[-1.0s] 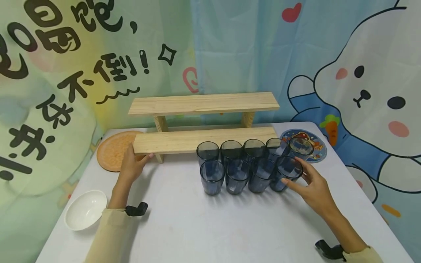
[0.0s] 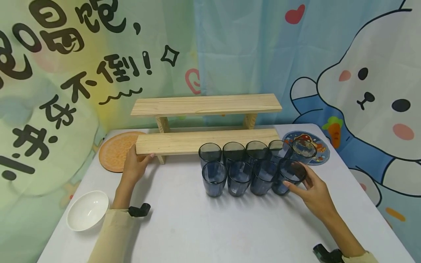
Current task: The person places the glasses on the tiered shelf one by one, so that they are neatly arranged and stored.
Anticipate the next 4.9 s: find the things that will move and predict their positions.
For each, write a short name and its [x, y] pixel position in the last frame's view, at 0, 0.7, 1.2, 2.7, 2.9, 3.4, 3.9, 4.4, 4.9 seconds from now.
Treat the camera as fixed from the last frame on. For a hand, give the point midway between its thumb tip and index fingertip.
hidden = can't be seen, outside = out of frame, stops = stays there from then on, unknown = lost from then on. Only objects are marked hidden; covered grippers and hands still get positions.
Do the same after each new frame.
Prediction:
blue tinted glass: [289, 177] [297, 168] [300, 141] [271, 86] stops
right hand: [293, 170] [303, 159] [306, 133] [273, 78] [275, 76] [275, 77] [279, 76] [286, 93] [284, 145]

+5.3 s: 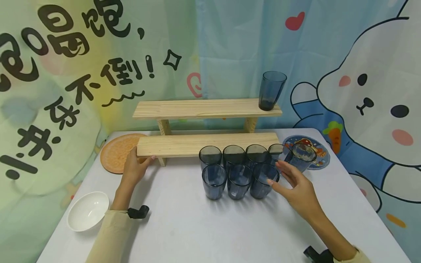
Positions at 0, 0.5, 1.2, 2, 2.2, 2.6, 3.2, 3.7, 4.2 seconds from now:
blue tinted glass: [264, 182] [264, 182] [263, 182] [267, 178] [270, 171] [272, 155] [257, 118] [248, 99] [244, 95]
right hand: [276, 169] [269, 174] [266, 175] [270, 171] [272, 165] [274, 148] [261, 111] [251, 96] [247, 91]

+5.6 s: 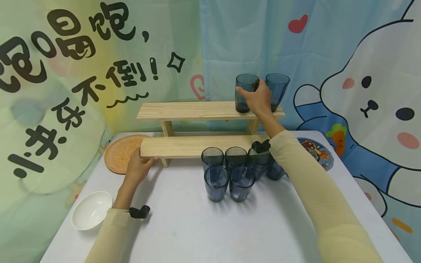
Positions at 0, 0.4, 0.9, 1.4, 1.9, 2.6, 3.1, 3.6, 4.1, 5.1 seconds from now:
blue tinted glass: [241, 183] [241, 183] [241, 183] [241, 183] [241, 183] [241, 183] [241, 184] [241, 183] [242, 182] [232, 127]
right hand: [252, 84] [253, 87] [258, 105] [251, 152] [249, 173] [246, 176] [245, 177] [245, 176] [247, 173] [236, 118]

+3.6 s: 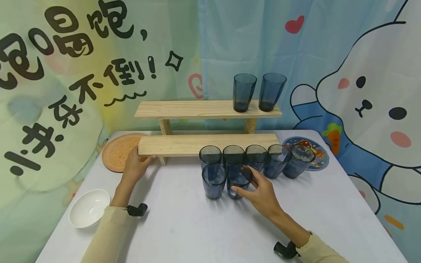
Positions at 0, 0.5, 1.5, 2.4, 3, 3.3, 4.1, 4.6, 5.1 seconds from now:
blue tinted glass: [238, 181] [240, 179] [230, 125] [218, 98] [216, 94] stops
right hand: [243, 174] [245, 171] [234, 116] [221, 95] [220, 84] [221, 83] [222, 85] [224, 95] [229, 144]

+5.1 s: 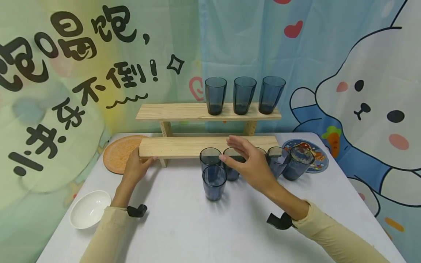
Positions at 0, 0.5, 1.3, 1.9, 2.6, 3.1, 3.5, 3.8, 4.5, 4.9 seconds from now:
blue tinted glass: [214, 183] [214, 183] [214, 183] [210, 178] [188, 131] [183, 105] [181, 94] [182, 92] [182, 95] [184, 94]
right hand: [229, 145] [224, 172] [219, 176] [214, 168] [193, 121] [186, 96] [185, 84] [186, 81] [186, 84] [188, 84]

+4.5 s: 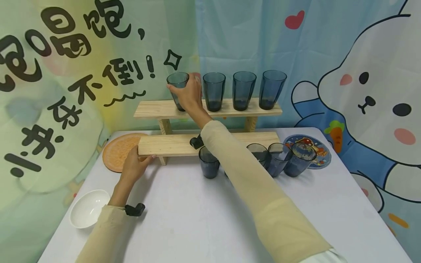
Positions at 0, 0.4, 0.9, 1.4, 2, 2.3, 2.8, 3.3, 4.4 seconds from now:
blue tinted glass: [300, 160] [300, 160] [300, 160] [300, 160] [300, 160] [300, 160] [300, 161] [300, 161] [310, 150]
right hand: [184, 80] [186, 80] [187, 83] [183, 82] [242, 119] [279, 135] [304, 149] [308, 152] [316, 140]

